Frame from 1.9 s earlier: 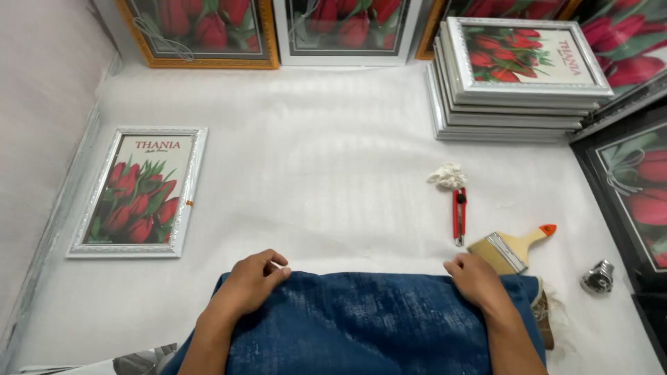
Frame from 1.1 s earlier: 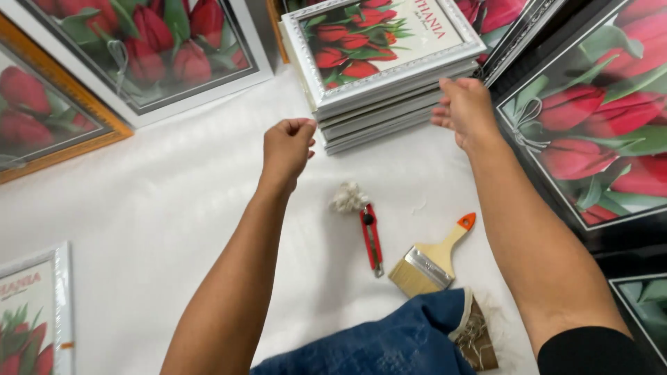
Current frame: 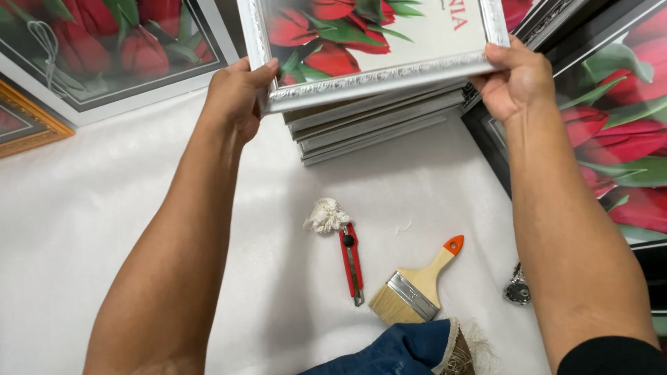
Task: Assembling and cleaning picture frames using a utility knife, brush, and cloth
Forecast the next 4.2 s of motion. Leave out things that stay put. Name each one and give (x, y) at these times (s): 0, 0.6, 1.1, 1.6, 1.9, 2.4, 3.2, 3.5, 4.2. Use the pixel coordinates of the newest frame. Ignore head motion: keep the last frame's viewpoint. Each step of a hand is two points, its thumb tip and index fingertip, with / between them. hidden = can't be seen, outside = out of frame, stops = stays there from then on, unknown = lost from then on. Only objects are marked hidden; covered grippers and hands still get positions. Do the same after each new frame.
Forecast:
silver picture frame with tulip print and brown backing: (373, 29) outside outside outside (208, 358) (223, 326) (225, 326) (224, 330) (229, 327)
left hand: (270, 64)/(275, 60) outside outside outside outside/(88, 364) (139, 372)/(121, 346) outside/(135, 356) outside/(134, 364) outside/(219, 339)
right hand: (494, 52)/(485, 29) (479, 247)/(483, 229) outside outside/(348, 295) (315, 310)/(318, 280) (318, 294)/(324, 253) (315, 302)/(324, 269) (316, 314)/(324, 278) (323, 342)/(330, 301)

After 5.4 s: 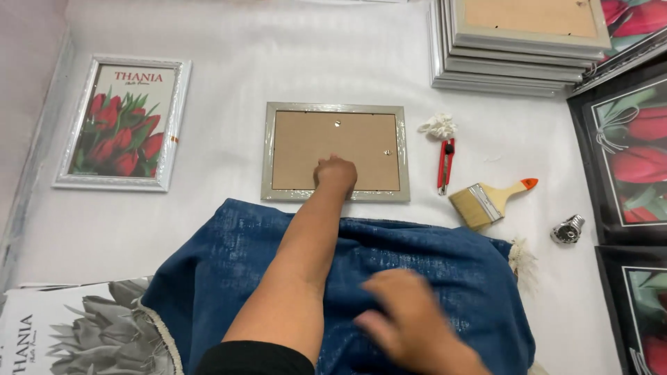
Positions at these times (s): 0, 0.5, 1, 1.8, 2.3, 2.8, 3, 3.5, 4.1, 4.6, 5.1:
silver picture frame with tulip print and brown backing: (336, 151) (328, 155) (327, 156) (348, 146) (351, 144) (348, 142) (345, 141) (341, 141) (340, 143) (343, 146) (345, 148)
red utility knife: (445, 166) (445, 166) (445, 166) (445, 166) (459, 154) (308, 101) (304, 100) (301, 113) (301, 141) (302, 169) (303, 172)
left hand: (342, 183)/(343, 169) (323, 153)/(297, 119) (324, 157)/(296, 123) (293, 166)/(274, 146) (279, 160)/(277, 160) (284, 162)/(281, 161) (279, 161)/(280, 160) (277, 161)/(278, 159) (274, 161)/(275, 158) (273, 162)/(274, 163) (280, 163)/(274, 164)

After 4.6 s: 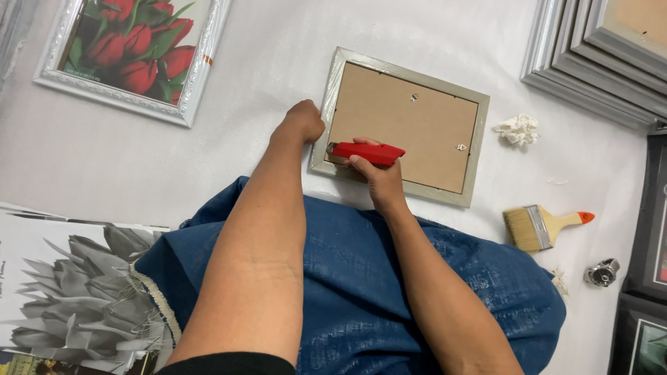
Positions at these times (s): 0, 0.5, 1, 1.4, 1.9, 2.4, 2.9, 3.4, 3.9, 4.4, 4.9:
red utility knife: (366, 153) (382, 157) (401, 155) (436, 94) (376, 60) (441, 74) (519, 96) (564, 118) (543, 112) (536, 119) (589, 117)
left hand: (315, 124)/(313, 123) (323, 128)/(313, 125) (326, 127)/(313, 125) (330, 131)/(316, 125) (329, 129)/(315, 124) (330, 131)/(317, 124) (332, 132)/(319, 126) (331, 135)/(319, 131) (338, 142)/(323, 128) stops
right hand: (347, 157)/(359, 136) (348, 163)/(354, 146) (351, 164)/(359, 143) (378, 115)/(383, 93) (346, 96)/(351, 74) (393, 105)/(399, 86) (446, 122)/(452, 105) (476, 138)/(486, 120) (460, 139)/(476, 120) (459, 134)/(477, 122) (502, 133)/(500, 127)

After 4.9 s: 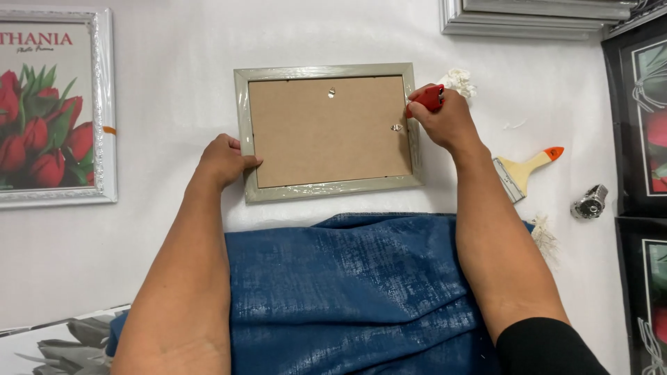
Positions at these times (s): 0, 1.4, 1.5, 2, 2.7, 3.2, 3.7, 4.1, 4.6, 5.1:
red utility knife: (425, 101) (429, 143) (428, 137) (376, 135) (267, 144) (331, 132) (392, 120) (305, 129) (277, 119) (287, 115)
right hand: (412, 108)/(410, 101) (411, 159)/(418, 152) (406, 149)/(417, 152) (357, 138)/(377, 150) (247, 148)/(271, 159) (316, 138)/(315, 124) (392, 135)/(397, 103) (285, 133)/(289, 113) (259, 127)/(260, 105) (287, 126)/(271, 100)

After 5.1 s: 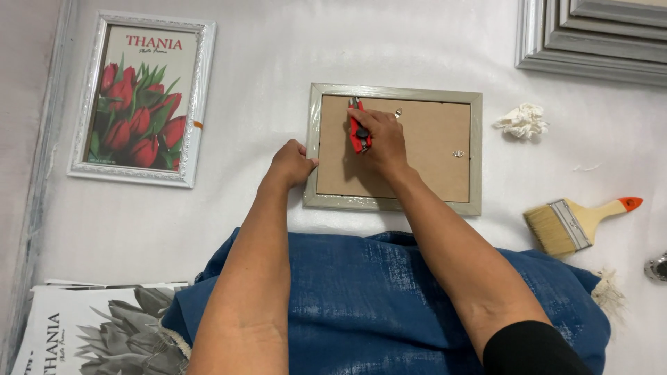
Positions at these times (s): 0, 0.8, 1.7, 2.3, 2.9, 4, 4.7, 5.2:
red utility knife: (360, 125) (450, 127) (527, 135) (520, 169) stops
left hand: (317, 163)/(305, 158) (320, 160)/(307, 156) (321, 158)/(308, 155) (325, 161)/(309, 149) (346, 191)/(343, 183) (340, 145)/(338, 142) (355, 97)/(363, 87) (341, 109)/(346, 94)
right hand: (357, 135)/(347, 109) (438, 133)/(442, 112) (514, 158)/(531, 145) (472, 180)/(472, 177) (443, 207)/(446, 191) (464, 154)/(467, 154) (441, 106)/(442, 93) (460, 114)/(454, 108)

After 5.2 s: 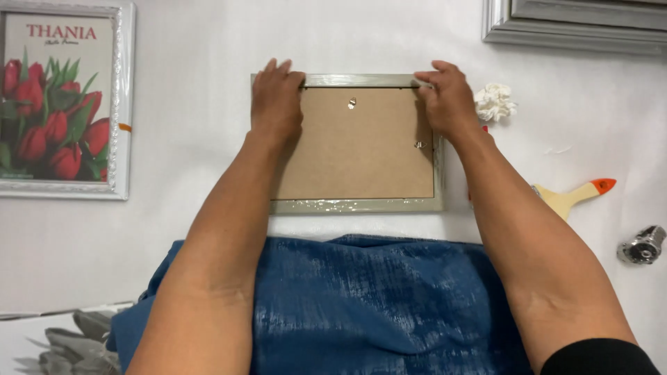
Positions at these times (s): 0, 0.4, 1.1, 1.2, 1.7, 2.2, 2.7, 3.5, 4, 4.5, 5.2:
silver picture frame with tulip print and brown backing: (347, 142) (368, 125) (365, 135) (366, 135) (365, 136) (368, 138) (362, 141) (364, 137) (357, 142) (358, 139) (359, 144)
left hand: (295, 96)/(300, 79) (286, 134)/(280, 131) (285, 141)/(282, 143) (285, 140)/(282, 143) (284, 139)/(281, 141) (320, 142)/(316, 117) (363, 172)/(351, 127) (362, 166)/(358, 127) (369, 182)/(370, 112) stops
right hand: (426, 94)/(419, 88) (451, 136)/(466, 131) (442, 143)/(461, 135) (442, 142)/(461, 136) (446, 141)/(461, 130) (407, 143)/(413, 130) (370, 171)/(387, 124) (410, 155)/(429, 129) (403, 166)/(428, 151) (429, 147)/(436, 150) (427, 150)/(437, 142)

